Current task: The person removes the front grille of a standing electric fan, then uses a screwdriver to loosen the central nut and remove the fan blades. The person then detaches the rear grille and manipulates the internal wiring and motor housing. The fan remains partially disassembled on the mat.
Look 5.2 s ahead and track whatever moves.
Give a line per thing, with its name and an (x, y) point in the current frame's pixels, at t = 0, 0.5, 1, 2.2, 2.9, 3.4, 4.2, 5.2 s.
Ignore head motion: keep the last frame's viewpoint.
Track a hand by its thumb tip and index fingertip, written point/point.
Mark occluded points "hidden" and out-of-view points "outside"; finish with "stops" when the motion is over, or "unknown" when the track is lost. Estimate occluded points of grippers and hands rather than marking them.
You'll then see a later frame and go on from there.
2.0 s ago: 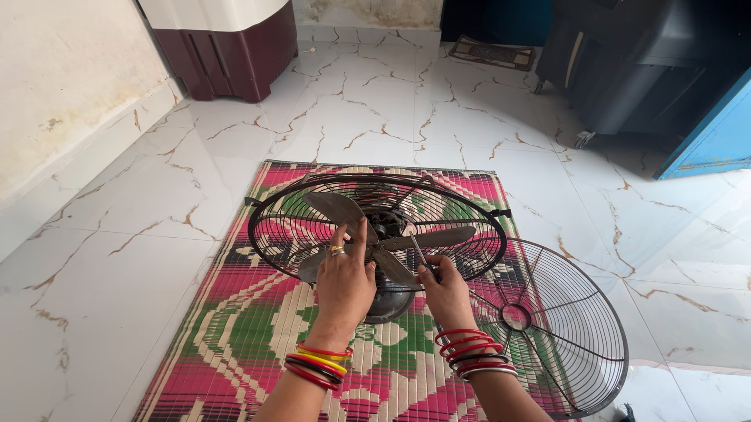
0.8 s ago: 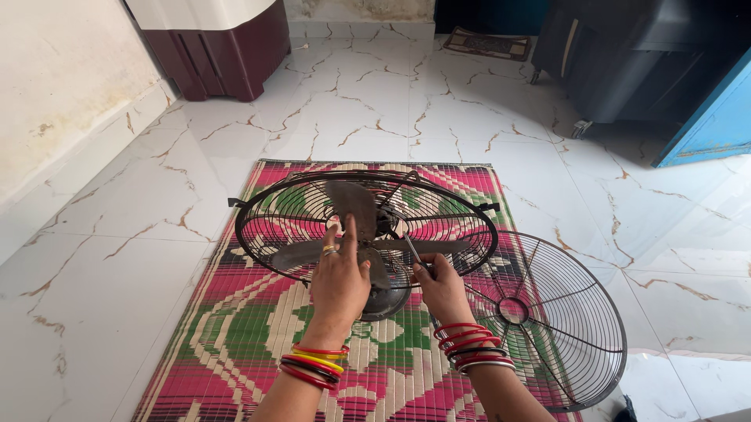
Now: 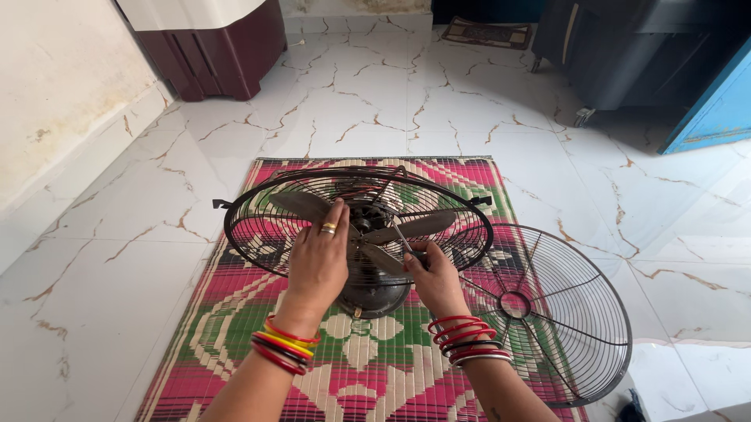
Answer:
black metal electric fan: (361, 227) (361, 230) (366, 229) (359, 228) (363, 227) (361, 235) (375, 232) (340, 220)
black-handled screwdriver: (413, 253) (411, 253) (425, 238) (426, 259) (414, 265) (430, 233) (476, 214) (358, 284)
left hand: (333, 244)/(342, 208) (344, 247)/(351, 212) (358, 249)/(362, 212) (389, 285)/(386, 255) (375, 281)/(363, 243) (382, 242)/(367, 208) (397, 157)/(347, 160) (314, 175)/(315, 174)
right hand: (407, 254)/(409, 249) (408, 259)/(410, 255) (420, 243)/(423, 239) (424, 264)/(425, 259) (411, 268)/(414, 264) (430, 240)/(432, 230) (472, 223)/(473, 209) (364, 299)/(361, 277)

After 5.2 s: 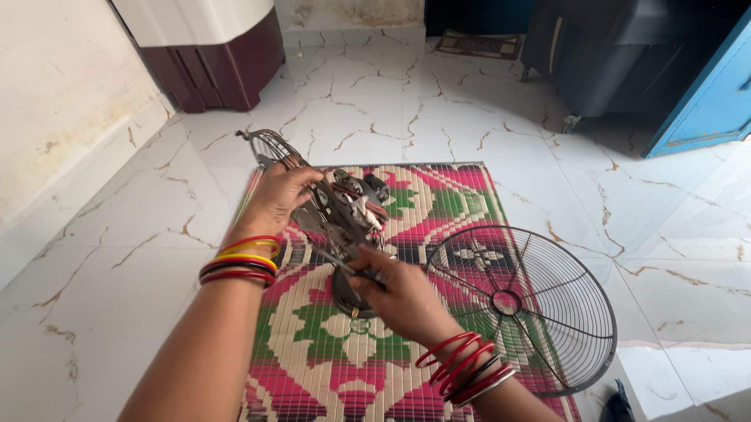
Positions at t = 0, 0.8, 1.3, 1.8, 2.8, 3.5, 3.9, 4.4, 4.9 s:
black-handled screwdriver: (354, 272) (406, 248) (390, 250) (389, 249) (359, 225) (371, 236) (358, 242) (354, 250) (386, 281)
red and black power wire: (361, 202) (361, 202) (361, 202) (361, 202) (361, 202) (332, 202) (319, 199) (324, 202) (371, 189)
left hand: (314, 175)/(315, 174) (316, 178)/(312, 172) (345, 221)/(318, 197) (310, 223)/(299, 187) (369, 227)/(369, 218) (380, 245)/(392, 251) (370, 251)/(386, 250) (373, 256)/(375, 247) (402, 302)/(385, 281)
right hand: (360, 286)/(357, 266) (406, 251)/(403, 247) (387, 257)/(387, 252) (383, 255)/(385, 247) (365, 245)/(373, 211) (379, 242)/(378, 226) (370, 235)/(378, 227) (376, 208)/(375, 210) (408, 216)/(404, 210)

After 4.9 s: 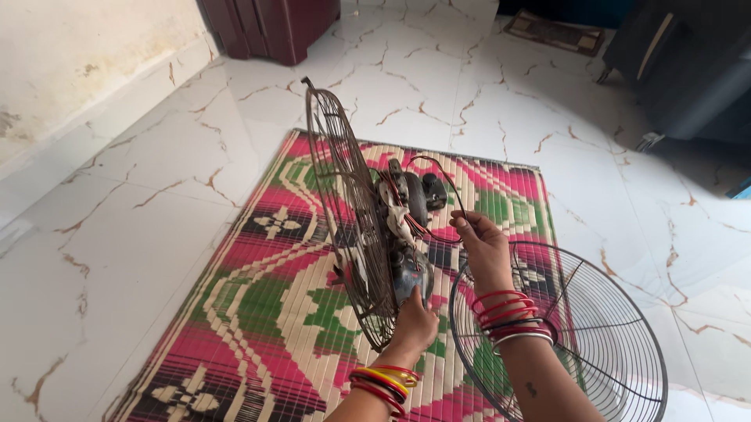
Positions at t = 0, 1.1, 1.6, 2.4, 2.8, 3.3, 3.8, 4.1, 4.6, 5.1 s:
black metal electric fan: (375, 217) (375, 217) (392, 219) (398, 218) (393, 214) (393, 214) (393, 214) (393, 214) (395, 219) (376, 215)
black-handled screwdriver: (419, 287) (446, 360) stops
red and black power wire: (455, 205) (479, 170) (509, 182) (504, 202) (467, 240) (462, 219) (447, 231) (474, 194) (527, 165) (460, 213)
left hand: (431, 312)/(414, 284) (471, 234)/(458, 192) (402, 174)/(393, 135) (403, 180)/(398, 172) (451, 205)/(444, 194) (463, 196)/(469, 185) (456, 198)/(465, 180) (435, 168)/(438, 148) (417, 157)/(398, 137) (483, 177)/(472, 197)
right hand: (461, 222)/(456, 214) (483, 210)/(483, 200) (556, 181)/(554, 176) (577, 182)/(580, 170) (531, 207)/(525, 225) (439, 238)/(444, 228) (461, 222)/(454, 223) (493, 213)/(482, 206) (566, 199)/(564, 199) (434, 258)/(441, 219)

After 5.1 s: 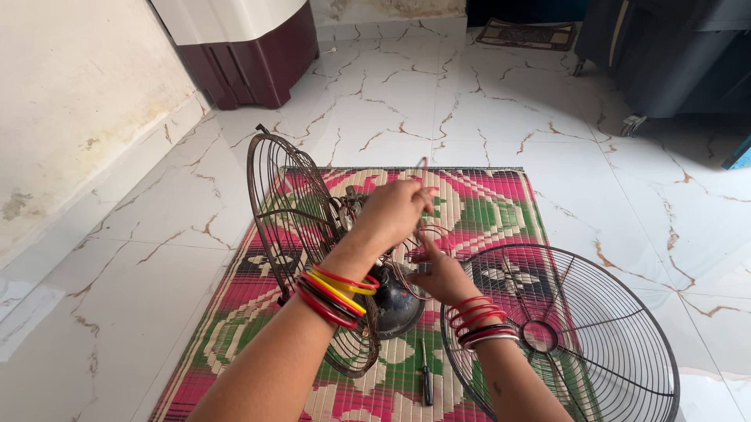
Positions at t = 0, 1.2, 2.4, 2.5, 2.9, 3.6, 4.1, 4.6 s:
black metal electric fan: (350, 240) (354, 250) (365, 245) (365, 246) (369, 248) (366, 251) stops
red and black power wire: (422, 229) (440, 192) (444, 254) (441, 248) (453, 203) (465, 253) (459, 277) (459, 277)
white cloth strip: (362, 253) (362, 253) (362, 253) (362, 253) (362, 253) (362, 253) (363, 254) (433, 260)
left hand: (431, 193)/(427, 212) (366, 175)/(345, 145) (359, 198)/(364, 173) (360, 196)/(366, 170) (364, 191)/(356, 154) (377, 224)/(370, 182) (368, 210)/(371, 178) (364, 207)/(373, 176)
right hand: (411, 275)/(414, 235) (461, 211)/(448, 198) (460, 259)/(452, 251) (458, 254)/(451, 244) (484, 225)/(481, 220) (529, 232)/(515, 224) (369, 253)/(379, 228) (434, 257)/(437, 255)

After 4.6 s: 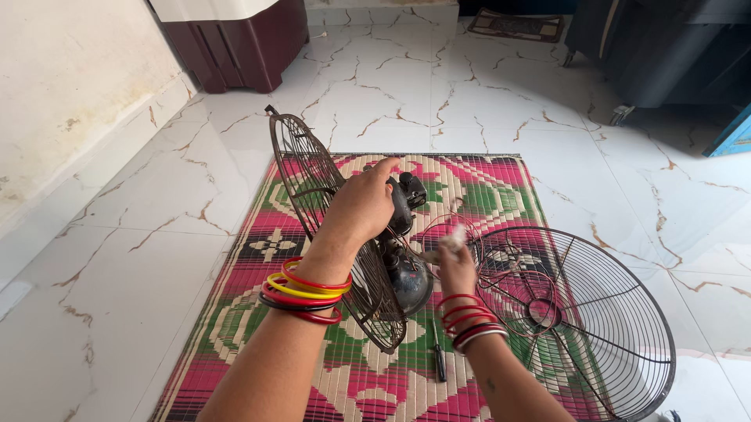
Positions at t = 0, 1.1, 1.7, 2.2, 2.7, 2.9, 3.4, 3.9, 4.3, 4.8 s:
black metal electric fan: (373, 234) (375, 235) (377, 236) (378, 236) (376, 234) (376, 232) (379, 227) (376, 221) stops
red and black power wire: (481, 258) (482, 216) (483, 218) (489, 230) (471, 244) stops
white cloth strip: (453, 239) (460, 207) (460, 206) (480, 224) hidden hidden hidden hidden hidden hidden
left hand: (385, 188)/(392, 157) (378, 182)/(380, 152) (378, 182)/(380, 152) (377, 176)/(378, 142) (375, 177)/(380, 146) (377, 177)/(381, 149) (376, 228)/(357, 172) (326, 202)/(342, 150) (321, 222)/(331, 176) (439, 286)/(443, 259)
right hand: (440, 242)/(442, 240) (465, 208)/(463, 204) (460, 209)/(463, 204) (492, 227)/(477, 218) (447, 229)/(440, 226) (437, 235)/(435, 224) (410, 240)/(415, 224) (398, 248)/(404, 229) (416, 256)/(418, 237) (434, 260)/(426, 251)

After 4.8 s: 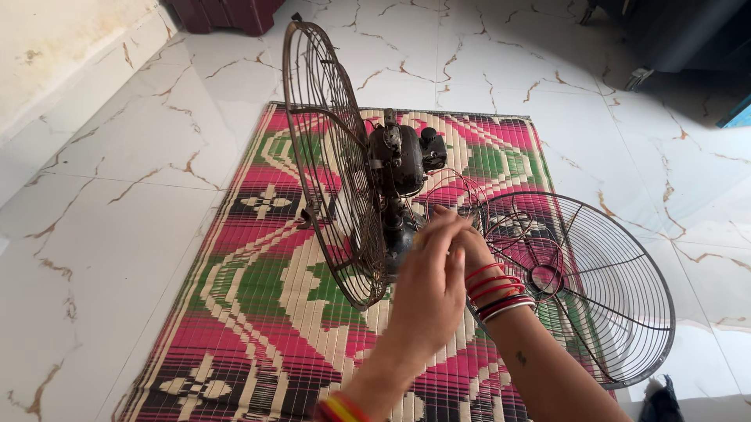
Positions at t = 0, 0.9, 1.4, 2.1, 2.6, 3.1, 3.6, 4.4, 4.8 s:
black metal electric fan: (375, 176) (375, 176) (375, 176) (375, 176) (371, 174) (369, 170) (363, 180) (365, 213) (377, 213)
black-handled screwdriver: (439, 317) (439, 317) (429, 294) (429, 237) (423, 219) (418, 218) (422, 232) (420, 274) (414, 273)
left hand: (460, 248)/(466, 220) (397, 296)/(374, 273) (378, 289)/(370, 266) (399, 312)/(380, 310) (410, 208)/(388, 197) (402, 208)/(401, 195) (408, 224)/(410, 220) (408, 264)/(400, 243) (403, 264)/(396, 246)
right hand: (440, 222)/(432, 212) (422, 285)/(432, 279) (423, 293)/(431, 279) (416, 244)/(418, 243) (412, 201)/(408, 197) (404, 197)/(402, 192) (407, 206)/(413, 192) (408, 248)/(404, 243) (401, 245)/(400, 235)

